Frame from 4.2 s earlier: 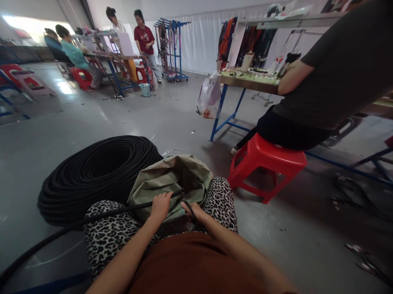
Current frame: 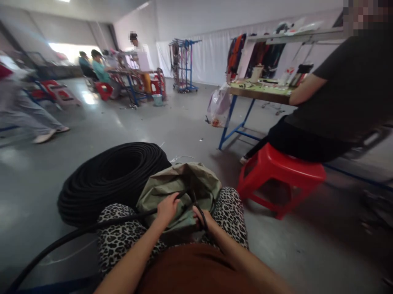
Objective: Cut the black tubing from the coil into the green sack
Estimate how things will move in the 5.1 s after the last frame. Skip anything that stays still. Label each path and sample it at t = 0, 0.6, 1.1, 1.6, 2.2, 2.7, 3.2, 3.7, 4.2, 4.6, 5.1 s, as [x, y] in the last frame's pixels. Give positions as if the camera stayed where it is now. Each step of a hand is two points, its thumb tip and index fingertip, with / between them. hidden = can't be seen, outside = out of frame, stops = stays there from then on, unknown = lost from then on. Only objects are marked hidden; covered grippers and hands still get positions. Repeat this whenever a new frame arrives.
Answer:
black tubing: [128, 218] [135, 216] [135, 217] [134, 216] [134, 212] [133, 211] [134, 210] [135, 211] [133, 212] stops
black-handled scissors: [200, 210] [198, 215] stops
left hand: [178, 202]/[178, 195] [178, 206]/[181, 199] [178, 206]/[181, 200] [179, 206]/[181, 200] [179, 207]/[183, 201] [179, 206]/[183, 200] [179, 206]/[183, 201] [180, 206]/[183, 201] [175, 204]/[178, 199] [176, 207]/[179, 201] [178, 208]/[181, 203]
right hand: [193, 207]/[195, 218] [190, 211]/[193, 221] [190, 212]/[193, 221] [191, 212]/[193, 221] [191, 211]/[194, 222] [191, 213]/[194, 224] stops

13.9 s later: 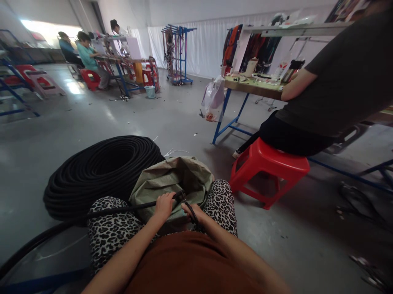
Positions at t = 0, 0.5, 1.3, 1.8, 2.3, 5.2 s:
left hand: [172, 200]/[175, 195] [172, 201]/[175, 195] [171, 201]/[174, 195] [170, 200]/[174, 195] [171, 199]/[175, 195] [167, 195]/[171, 188]

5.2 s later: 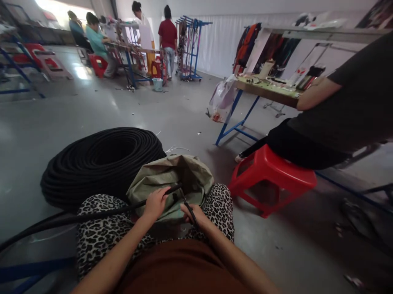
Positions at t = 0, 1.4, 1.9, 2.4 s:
left hand: [166, 195]/[170, 188] [169, 200]/[175, 193] stops

